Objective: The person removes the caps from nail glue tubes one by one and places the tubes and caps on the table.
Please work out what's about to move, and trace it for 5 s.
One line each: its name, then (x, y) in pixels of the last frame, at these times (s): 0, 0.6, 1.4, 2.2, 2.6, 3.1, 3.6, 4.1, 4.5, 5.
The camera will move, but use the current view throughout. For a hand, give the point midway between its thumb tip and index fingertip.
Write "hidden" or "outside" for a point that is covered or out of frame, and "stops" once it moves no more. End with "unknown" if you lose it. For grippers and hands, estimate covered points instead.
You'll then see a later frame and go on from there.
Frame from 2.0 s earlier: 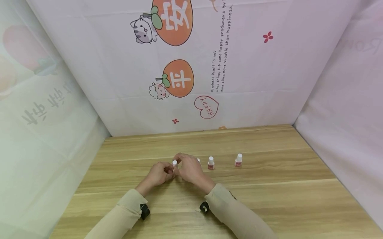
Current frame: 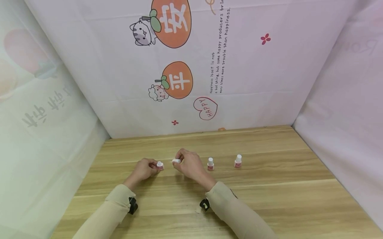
white glue cap with brush: (177, 161) (174, 162) (168, 163) (165, 163) stops
left hand: (162, 169) (159, 167) (157, 169) (155, 172) (154, 172) (155, 173) (156, 173) (157, 174) stops
right hand: (178, 162) (175, 162) (170, 164) (169, 164) (169, 165) (168, 165) (170, 163) (172, 165) (172, 167) (174, 170)

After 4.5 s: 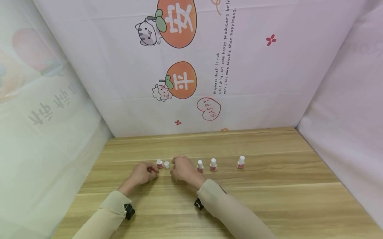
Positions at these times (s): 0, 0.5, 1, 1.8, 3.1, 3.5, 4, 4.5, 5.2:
left hand: (161, 174) (162, 176) (165, 176) (170, 177) (180, 177) (183, 177) (187, 177) (189, 176) (192, 174)
right hand: (175, 167) (177, 170) (180, 171) (185, 174) (195, 174) (198, 174) (201, 174) (203, 174) (209, 168)

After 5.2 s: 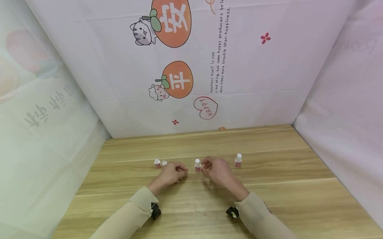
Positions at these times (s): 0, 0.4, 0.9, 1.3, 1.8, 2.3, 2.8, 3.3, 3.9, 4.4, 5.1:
pink-labeled nail glue bottle with white cap: (197, 165) (197, 165) (197, 165) (197, 165) (197, 165) (193, 166) stops
right hand: (206, 167) (206, 164) (203, 162) (202, 161) (200, 162) (198, 164) (194, 165) stops

